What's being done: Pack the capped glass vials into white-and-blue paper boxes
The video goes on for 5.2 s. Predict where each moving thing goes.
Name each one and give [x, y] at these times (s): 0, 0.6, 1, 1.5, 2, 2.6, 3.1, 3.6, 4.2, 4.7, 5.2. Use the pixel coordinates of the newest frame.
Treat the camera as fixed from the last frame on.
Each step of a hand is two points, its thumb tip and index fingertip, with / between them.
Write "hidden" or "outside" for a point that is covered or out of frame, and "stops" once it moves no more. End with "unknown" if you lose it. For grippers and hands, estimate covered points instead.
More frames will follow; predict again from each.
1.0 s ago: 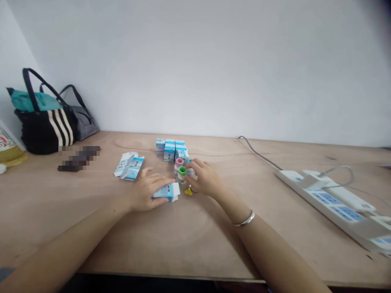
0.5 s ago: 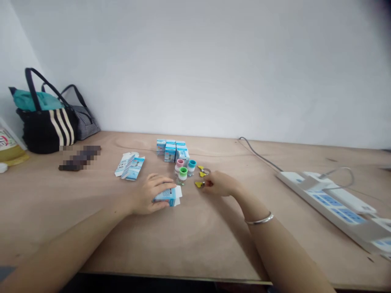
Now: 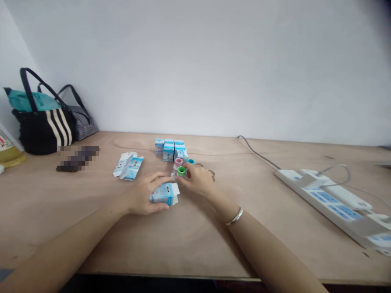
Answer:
white-and-blue paper box: [164, 195] [171, 192] [167, 193] [165, 192] [169, 194] [167, 192] [139, 154] [124, 165] [116, 164] stops
white-and-blue paper box: [159, 146] [159, 146] [159, 146] [159, 146] [159, 146] [159, 146] [159, 146] [159, 146] [160, 147] [157, 159] [169, 180]
green-capped glass vial: [181, 174] [195, 175] stops
left hand: [166, 205]/[172, 179] [167, 202]/[171, 184] [160, 182]/[161, 180] [158, 180]/[161, 181] [159, 198]/[170, 189] [163, 184]/[169, 183] [129, 155]/[128, 146] [120, 164]/[118, 158] [158, 146]/[161, 137] [155, 160]/[157, 149] [168, 183]/[170, 170]
right hand: [179, 175]/[184, 170] [188, 167]/[195, 166] [174, 188]/[176, 186] [172, 197]/[178, 192] [177, 199]/[174, 192] [178, 185]/[177, 185] [177, 187]/[177, 166] [176, 193]/[172, 176] [173, 198]/[173, 193] [178, 192]/[182, 194] [185, 183]/[185, 185]

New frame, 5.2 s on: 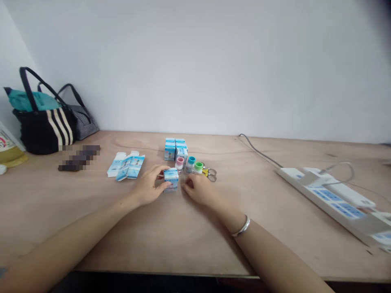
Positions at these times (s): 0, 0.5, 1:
left hand: [170, 182]/[172, 169] [171, 187]/[173, 173] [171, 190]/[169, 165]
right hand: [187, 182]/[187, 184] [173, 183]/[172, 173] [180, 162]/[178, 156]

